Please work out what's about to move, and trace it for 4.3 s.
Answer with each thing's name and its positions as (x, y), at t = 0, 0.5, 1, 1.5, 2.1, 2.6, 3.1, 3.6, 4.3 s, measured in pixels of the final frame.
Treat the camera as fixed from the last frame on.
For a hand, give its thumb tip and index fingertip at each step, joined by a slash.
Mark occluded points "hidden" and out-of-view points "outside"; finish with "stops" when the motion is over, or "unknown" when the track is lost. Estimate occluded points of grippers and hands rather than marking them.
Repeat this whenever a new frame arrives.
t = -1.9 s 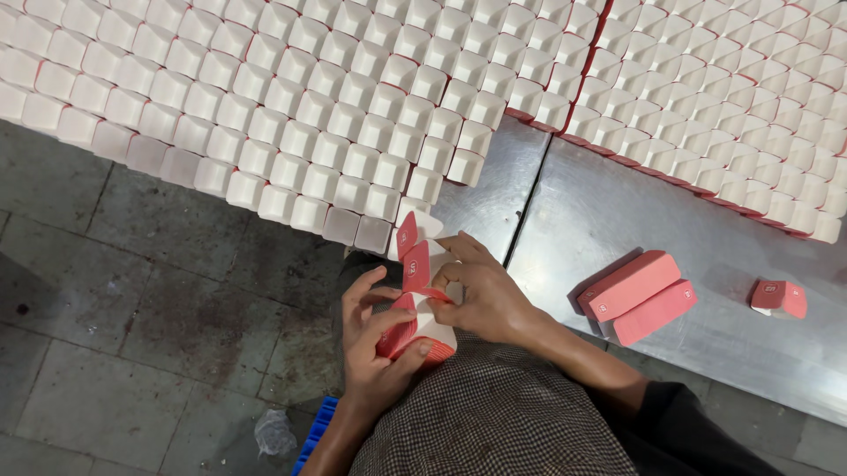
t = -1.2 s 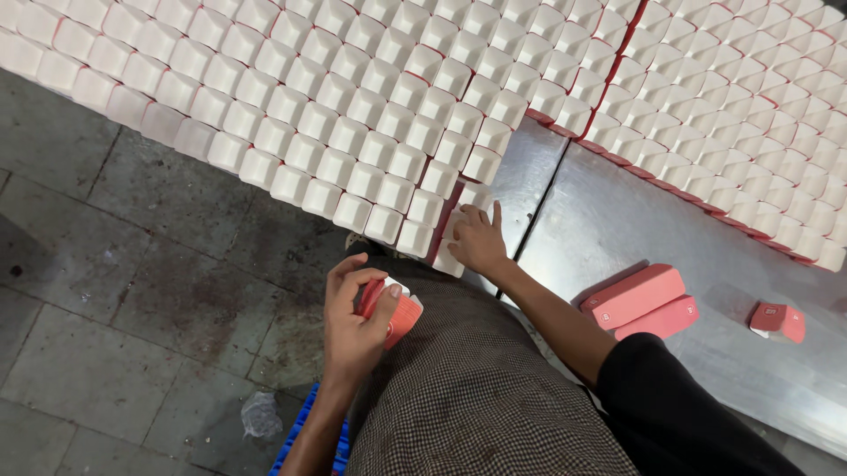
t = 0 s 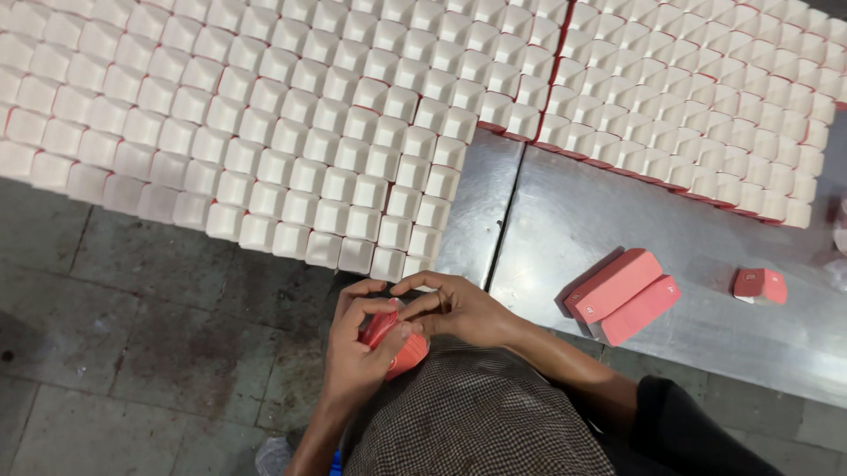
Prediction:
short stack of red paper cups: (397, 340) (409, 306) (392, 298) (408, 290) (442, 245) (407, 219) (400, 232) (396, 262) (368, 279)
bunch of red and white paper cups: hidden (417, 281) (429, 252) (426, 248) (444, 232) (489, 178) (478, 160) (477, 167) (462, 174)
left hand: (403, 326)/(390, 307) (418, 297)/(403, 282) (405, 297)/(384, 279) (424, 291)/(401, 270) (464, 261)/(440, 230) (425, 225)/(402, 204) (416, 236)/(396, 220) (414, 265)/(394, 249) (384, 275)/(363, 259)
right hand: (415, 325)/(398, 298) (415, 283)/(415, 274) (427, 237)/(432, 227) (424, 276)/(425, 267) (458, 233)/(460, 224) (487, 166)/(485, 157) (464, 147)/(465, 137) (464, 165)/(462, 154) (416, 207)/(413, 192)

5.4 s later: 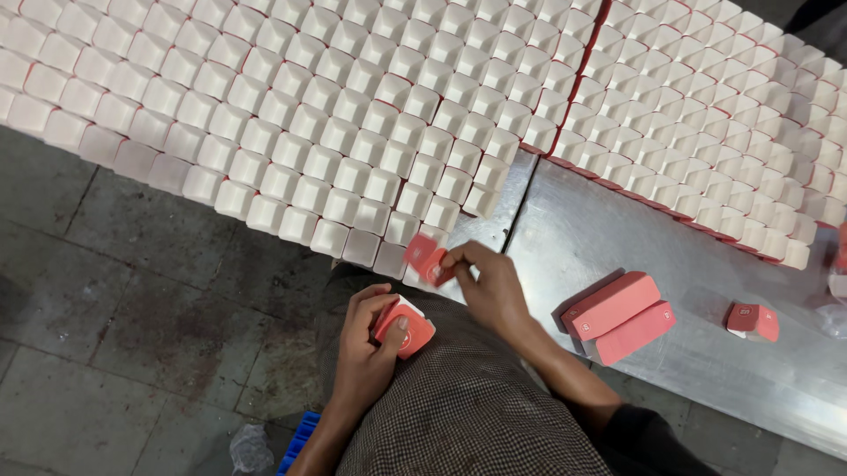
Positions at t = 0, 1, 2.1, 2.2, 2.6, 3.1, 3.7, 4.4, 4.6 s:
short stack of red paper cups: (404, 328) (388, 337) (364, 339) (356, 323) (379, 319) (389, 393) (330, 472) outside outside
bunch of red and white paper cups: (491, 172) (491, 172) (491, 172) (491, 172) (491, 172) (491, 172) (491, 172) (433, 259) (430, 266)
bunch of red and white paper cups: (429, 259) (411, 270) (419, 279) (441, 259) (447, 252) (449, 285) (425, 313) (395, 334) (395, 334)
left hand: (401, 323)/(395, 299) (397, 347)/(384, 315) (378, 353)/(365, 320) (369, 335)/(356, 305) (385, 331)/(374, 303) (396, 390)/(386, 360) (344, 454)/(338, 421) outside outside
right hand: (454, 264)/(447, 265) (422, 289)/(415, 279) (423, 295)/(427, 280) (442, 275)/(450, 262) (435, 267)/(443, 262) (437, 299)/(442, 291) (409, 330)/(416, 312) (412, 306)/(418, 268) (411, 311)/(413, 275)

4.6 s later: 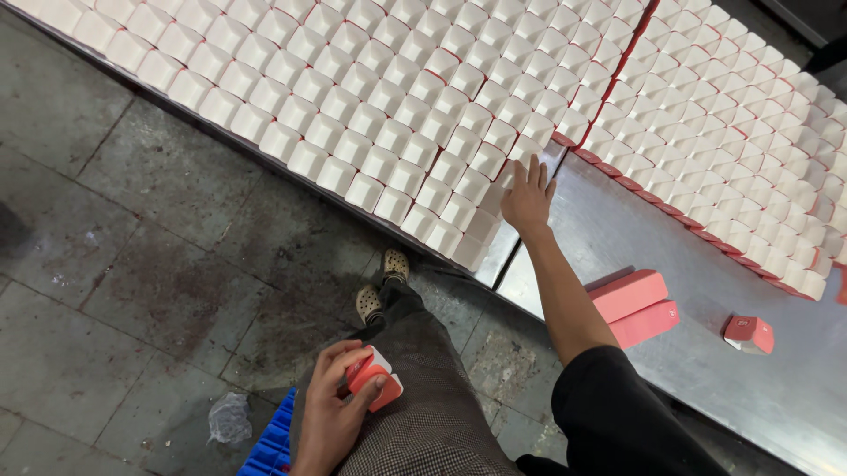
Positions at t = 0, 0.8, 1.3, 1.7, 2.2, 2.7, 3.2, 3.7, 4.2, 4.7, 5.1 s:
short stack of red paper cups: (375, 379) (546, 217) (574, 140) (613, 131) stops
long stack of red paper cups: (626, 295) (626, 295) (626, 295) (626, 295) (616, 273) (629, 257) (575, 255) (548, 288) (510, 307) (519, 305) (523, 299)
long stack of red paper cups: (643, 324) (643, 324) (643, 324) (643, 324) (650, 295) (741, 313) (741, 322) stops
bunch of red and white paper cups: (524, 152) (542, 138) stops
left hand: (380, 381)/(369, 351) (403, 343)/(392, 317) (444, 329)/(422, 321) (478, 337)/(469, 324) (580, 303)/(613, 261) (623, 283)/(627, 237) (561, 224)/(562, 246) (570, 285)/(558, 236) (561, 303)/(547, 260) (557, 289)/(565, 251) (558, 279)/(569, 241)
right hand: (507, 185)/(516, 148) (531, 216)/(535, 219) (543, 151)/(543, 146) (555, 210)/(559, 201) (618, 289)/(658, 289) (677, 289)/(727, 288) (650, 259)/(646, 240) (610, 253)/(593, 250) (579, 295)/(559, 284) (561, 285)/(559, 277) (558, 263)/(556, 259)

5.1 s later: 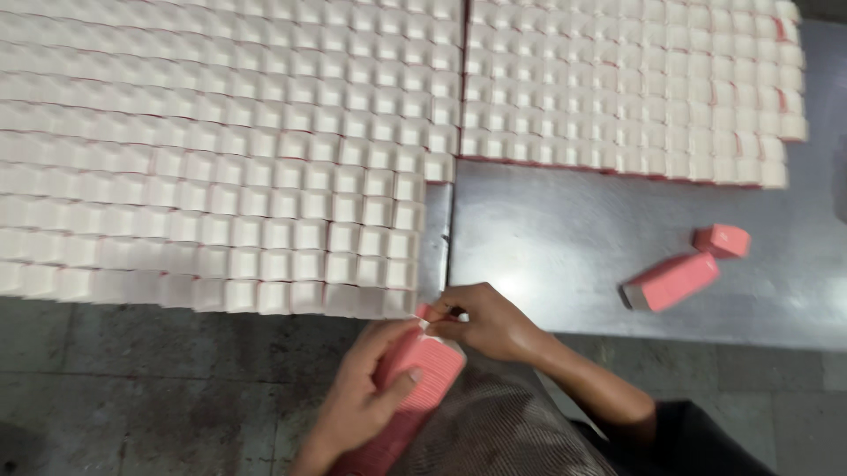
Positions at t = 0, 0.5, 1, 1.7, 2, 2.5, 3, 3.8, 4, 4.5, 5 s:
long stack of red paper cups: (401, 401) (423, 377) (422, 418) (420, 409) (413, 405) (414, 426) (419, 430) (426, 433) (420, 442) (431, 445) (436, 446)
bunch of red and white paper cups: (430, 315) (438, 277) (428, 297) (448, 222) stops
bunch of red and white paper cups: hidden hidden hidden hidden hidden hidden hidden (459, 356) (474, 301) (442, 347) (451, 349)
left hand: (416, 371)/(416, 321) (428, 362)/(416, 318) (439, 392)/(429, 343) (436, 369)/(424, 326) (425, 363)/(410, 321) (435, 388)/(427, 342) (435, 396)/(421, 351) (442, 401)/(432, 351) (438, 407)/(430, 356) (448, 417)/(437, 366) (448, 416)/(437, 365)
right hand: (438, 330)/(437, 325) (453, 294)/(447, 283) (458, 346)/(458, 330) (443, 236)/(444, 229) (431, 253)/(439, 244) (455, 356)/(432, 338) (469, 316)/(463, 319) (468, 351)/(464, 341) (480, 302)/(470, 294) (461, 359)/(457, 356) (469, 354)/(467, 351)

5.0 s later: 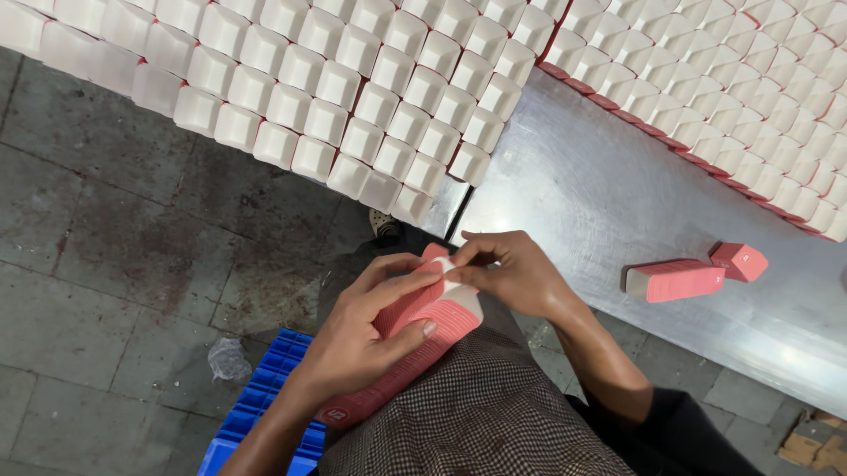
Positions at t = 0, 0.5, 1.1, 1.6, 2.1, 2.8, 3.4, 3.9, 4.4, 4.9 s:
long stack of red paper cups: (401, 348) (393, 339) (428, 334) (492, 326) (507, 328) (496, 330) (495, 341) (498, 352) (494, 366) (496, 361)
bunch of red and white paper cups: (443, 262) (442, 210) stops
bunch of red and white paper cups: hidden hidden hidden (529, 247) (546, 225) (539, 119) stops
left hand: (428, 327)/(433, 274) (420, 312)/(414, 263) (464, 307)/(469, 265) (531, 308)/(542, 263) (545, 312)/(547, 269) (514, 293)/(505, 253) (524, 299)/(516, 264) (529, 326)/(530, 288) (527, 345)/(520, 312) (528, 341)/(519, 304)
right hand: (459, 273)/(458, 270) (446, 212)/(443, 204) (498, 286)/(499, 277) (532, 267)/(534, 266) (553, 263)/(549, 236) (531, 133)/(539, 127) (541, 290)/(536, 284) (528, 286)/(523, 275) (530, 299)/(520, 286) (540, 293)/(541, 285)

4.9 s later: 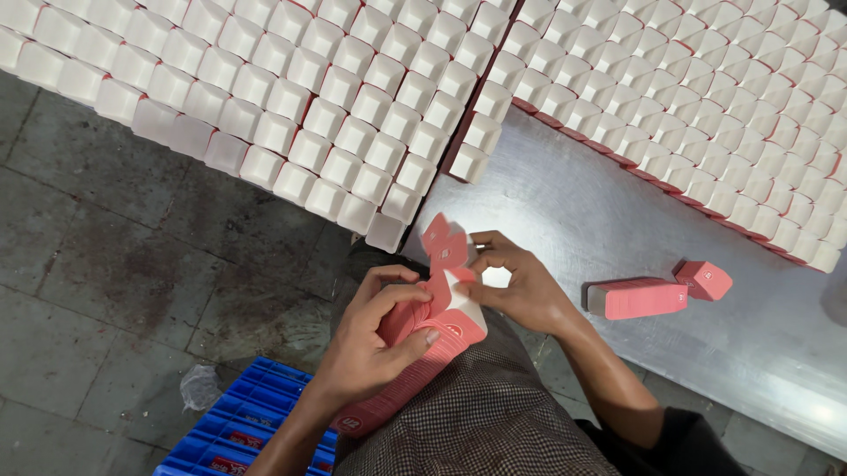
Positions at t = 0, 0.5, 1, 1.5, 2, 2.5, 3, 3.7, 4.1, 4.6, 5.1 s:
long stack of red paper cups: (408, 361) (397, 358) (410, 348) (409, 333) (421, 315) (434, 315) (435, 330) (408, 297) (403, 290) (444, 316) (435, 346)
bunch of red and white paper cups: (450, 258) (447, 223) (437, 220) stops
bunch of red and white paper cups: hidden hidden hidden hidden hidden (467, 267) (469, 230) (519, 170) (511, 144) stops
left hand: (434, 336)/(427, 297) (427, 324)/(419, 292) (443, 312)/(435, 276) (430, 302)/(420, 267) (433, 290)/(426, 265) (452, 299)/(442, 272) (458, 297)/(444, 270) (414, 235)/(402, 220) (406, 249)/(404, 222) (462, 296)/(462, 249) (452, 340)/(458, 291)
right hand: (463, 293)/(467, 286) (441, 240)/(450, 231) (425, 241)/(432, 220) (449, 276)/(436, 254) (471, 267)/(468, 262) (465, 258)/(466, 260) (463, 284)/(471, 276) (510, 183)/(515, 171) (490, 163)/(496, 147) (493, 277)/(480, 253) (470, 295)/(469, 280)

